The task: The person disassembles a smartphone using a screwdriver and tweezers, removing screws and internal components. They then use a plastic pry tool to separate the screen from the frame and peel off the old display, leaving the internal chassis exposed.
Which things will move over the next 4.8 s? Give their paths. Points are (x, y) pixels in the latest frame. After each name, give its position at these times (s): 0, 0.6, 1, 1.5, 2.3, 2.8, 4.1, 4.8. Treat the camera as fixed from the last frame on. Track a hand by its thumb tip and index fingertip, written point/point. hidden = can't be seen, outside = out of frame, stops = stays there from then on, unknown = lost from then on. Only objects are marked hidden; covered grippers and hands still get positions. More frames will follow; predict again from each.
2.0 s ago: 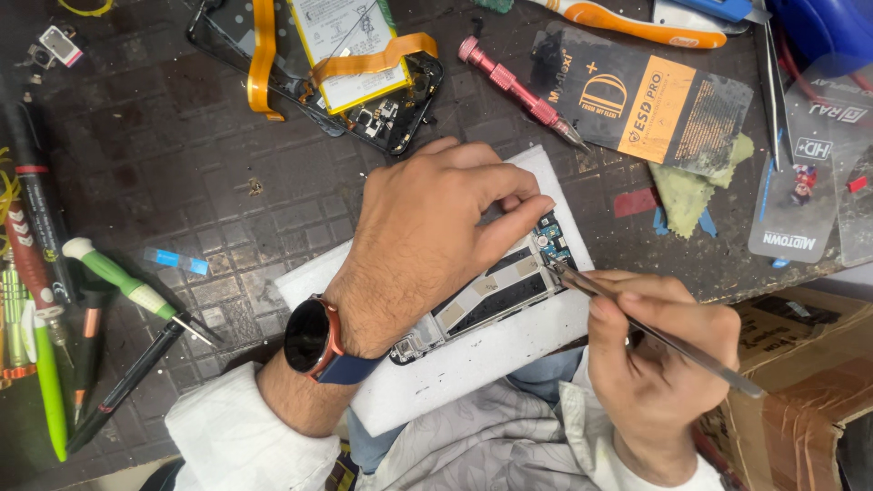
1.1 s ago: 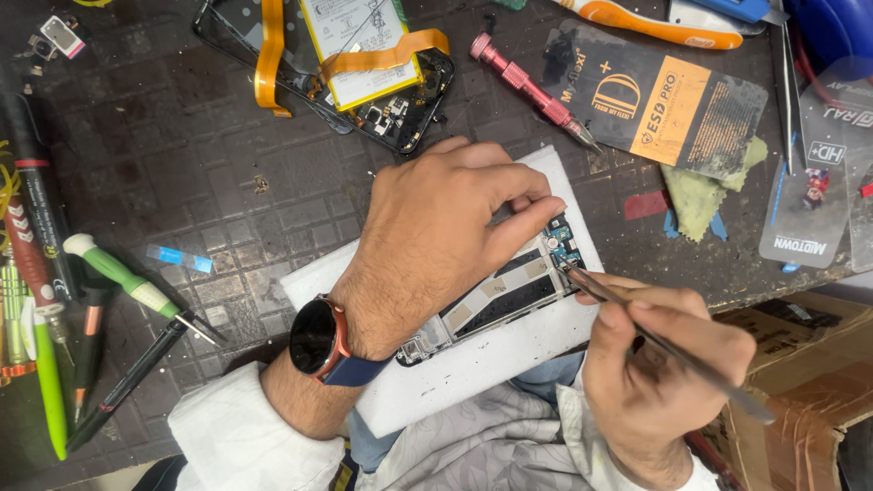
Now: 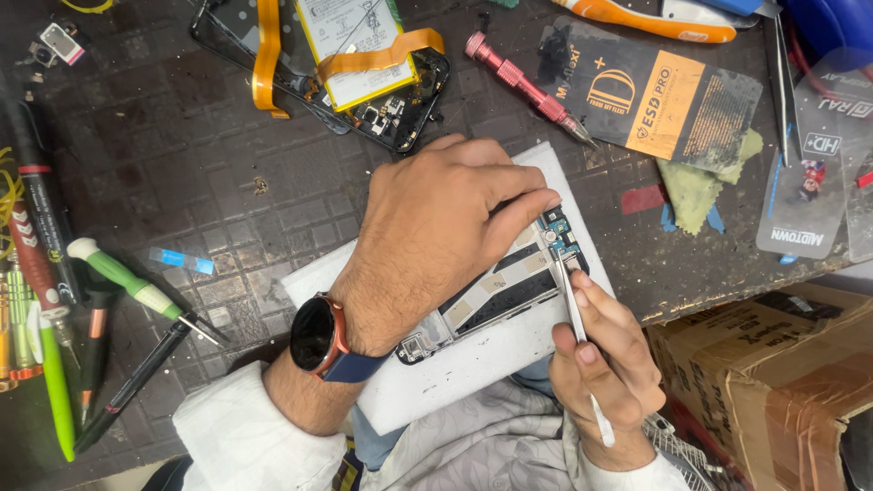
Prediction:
silver metal tweezers: (582, 348) (580, 347) (645, 333) outside outside hidden (704, 121) (783, 254)
small blue circuit board: (562, 240) (563, 241) hidden hidden hidden hidden hidden (367, 96)
right hand: (552, 328)/(583, 344) (559, 318)/(584, 350) (555, 327)/(573, 351) (751, 326)/(756, 318) outside outside (660, 96)/(672, 85) (792, 243)/(772, 227)

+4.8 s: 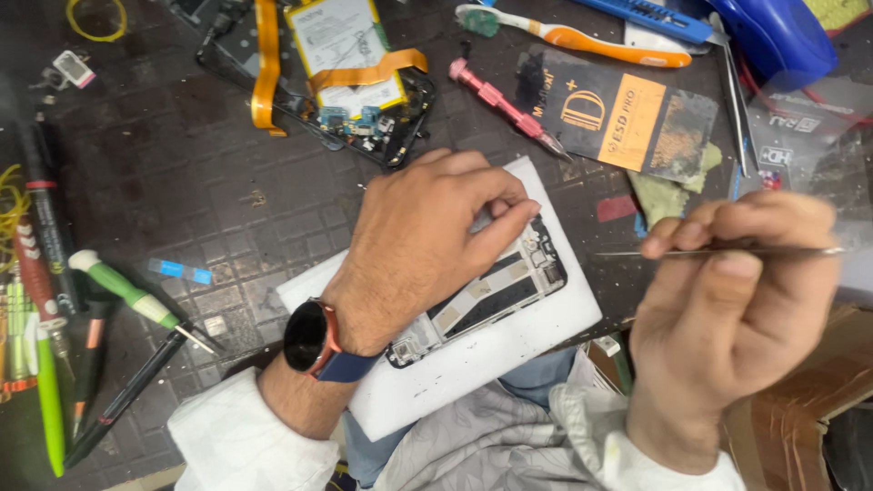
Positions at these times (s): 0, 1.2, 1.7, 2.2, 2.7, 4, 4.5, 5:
silver metal tweezers: (723, 252) (672, 282) (646, 294) (631, 314) (597, 326) (617, 277) (606, 275) (595, 274)
right hand: (728, 242)/(713, 229) (638, 274)/(681, 273) (595, 273)/(651, 277) (587, 301)/(631, 307) (574, 308)/(608, 330) (586, 275)/(592, 250) (582, 268)/(602, 263) (569, 265)/(586, 263)

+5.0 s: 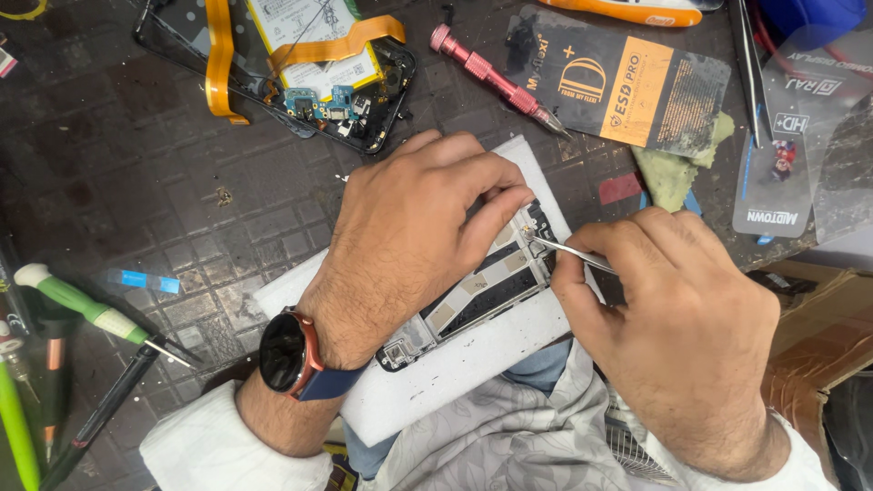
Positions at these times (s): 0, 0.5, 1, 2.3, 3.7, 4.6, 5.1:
silver metal tweezers: (593, 261) (557, 247) (589, 273) (598, 271) (589, 269) (640, 225) (625, 231)
left hand: (524, 199)/(505, 194) (522, 198)/(504, 193) (523, 202)/(502, 198) (528, 202)/(510, 194) (525, 200)/(504, 192) (536, 240)/(526, 223) (533, 230)/(511, 216)
right hand: (565, 252)/(583, 249) (562, 255)/(578, 258) (557, 258)/(574, 250) (556, 250)/(569, 241) (549, 243)/(566, 237) (610, 204)/(624, 202) (597, 208)/(611, 216)

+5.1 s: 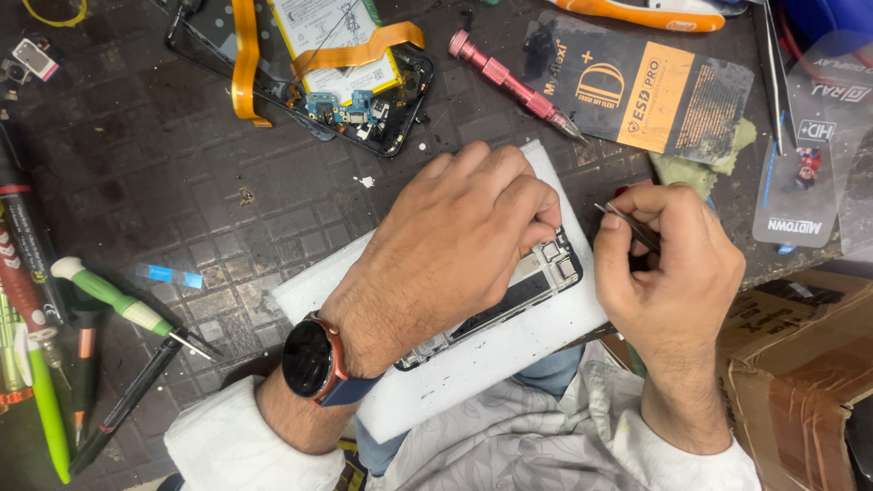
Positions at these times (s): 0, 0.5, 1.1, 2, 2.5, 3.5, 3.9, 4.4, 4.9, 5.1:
silver metal tweezers: (644, 235) (643, 234) (640, 235) (650, 233) (660, 260) (675, 304) (758, 355) (747, 375) (705, 335) (703, 329)
phone frame with black display: (488, 296) (467, 291) (467, 291) (467, 291) (467, 291) (467, 291) (468, 292) (471, 289) stops
tiny round vibration motor: hidden (553, 198) (308, 46) (335, 50) (406, 70) hidden hidden hidden hidden hidden
left hand: (550, 231)/(528, 216) (542, 207)/(534, 183) (321, 61)/(281, 31) (333, 69)/(317, 58) (384, 89)/(376, 74) (490, 199)/(478, 183) (505, 248)/(497, 219) (506, 240)/(495, 220) stops
right hand: (616, 212)/(630, 220) (619, 213)/(629, 220) (614, 211)/(622, 219) (627, 207)/(638, 210) (669, 263)/(709, 256) (703, 339)/(684, 321) (689, 346)/(690, 335) (683, 333)/(677, 309) (627, 297)/(658, 298) (623, 294)/(659, 289)

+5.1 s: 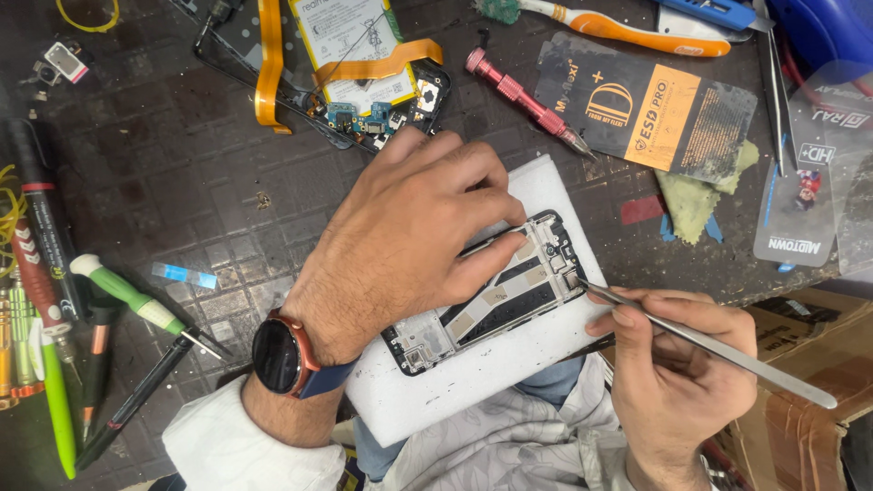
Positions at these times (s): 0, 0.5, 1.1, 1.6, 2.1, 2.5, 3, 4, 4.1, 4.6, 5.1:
silver metal tweezers: (707, 341) (712, 325) (640, 379) (665, 365) (680, 317) (682, 315) (700, 326) (701, 316) (700, 313) (710, 315) (718, 315)
phone frame with black display: (484, 292) (483, 293) (486, 294) (483, 292) (488, 299) (485, 298) (469, 296) (469, 296) (469, 296) (506, 284) (520, 296)
small black square phone component: (572, 278) (572, 280) (574, 283) (570, 278) (558, 283) (558, 271) (301, 34) hidden hidden (346, 43) (346, 43)
left hand: (519, 246)/(506, 224) (517, 244)/(511, 228) (520, 249)/(514, 229) (527, 246)/(524, 213) (553, 311)/(551, 274) (546, 278)/(541, 262) (303, 56)/(300, 13) (437, 130)/(398, 77) (476, 163)/(449, 114) (549, 314)/(544, 207) (539, 336)/(533, 219)
right hand: (628, 304)/(664, 300) (614, 301)/(644, 293) (577, 306)/(622, 329) (596, 315)/(647, 327) (619, 298)/(638, 302) (635, 294)/(646, 296) (652, 294)/(657, 299) (655, 282)/(659, 269) (656, 281)/(659, 266) (663, 269)/(668, 268) (674, 268)/(677, 269)

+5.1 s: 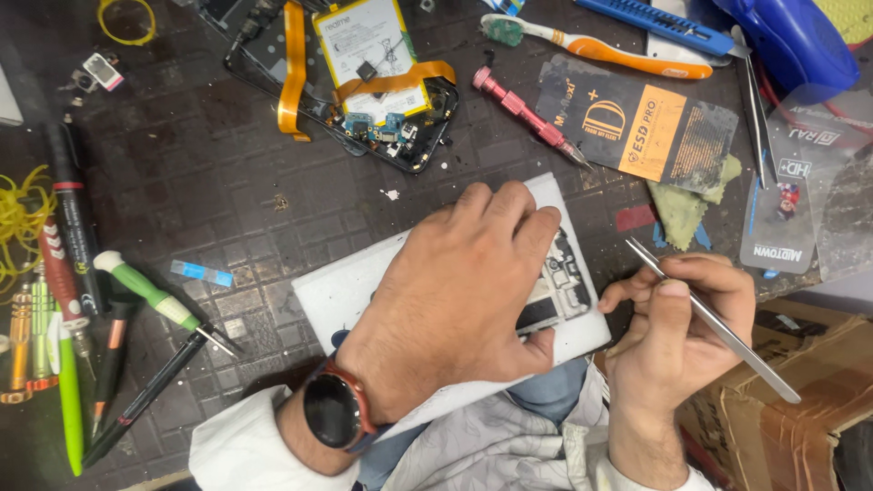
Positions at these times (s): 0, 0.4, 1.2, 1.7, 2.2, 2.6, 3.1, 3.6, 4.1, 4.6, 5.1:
silver metal tweezers: (712, 319) (718, 319) (722, 318) (673, 230) (693, 166) stops
phone frame with black display: (525, 297) (443, 255) (510, 269) (505, 269) (464, 235) (478, 250) (570, 297) (585, 408) (551, 332) (535, 298) (543, 293)
blue utility knife: (657, 22) (657, 22) (657, 22) (657, 22) (657, 22) (657, 22) (657, 22) (657, 22) (657, 22) (636, 22) outside
left hand: (543, 339)/(536, 228) (409, 249)/(479, 119) (452, 178)/(556, 163) (432, 163)/(555, 162) (389, 198)/(481, 116) (418, 229)/(505, 142) (509, 277)/(557, 203) (606, 343)/(630, 347) (565, 280)/(612, 342) (507, 184)/(604, 286) (492, 173)/(611, 287)
right hand: (670, 277)/(673, 278) (682, 281)/(685, 276) (680, 276)/(691, 273) (670, 248)/(690, 268) (698, 317)/(691, 273) (603, 361)/(607, 328) (700, 341)/(668, 323) (691, 382)/(675, 363) (600, 185)/(583, 175) (662, 43)/(681, 15) outside

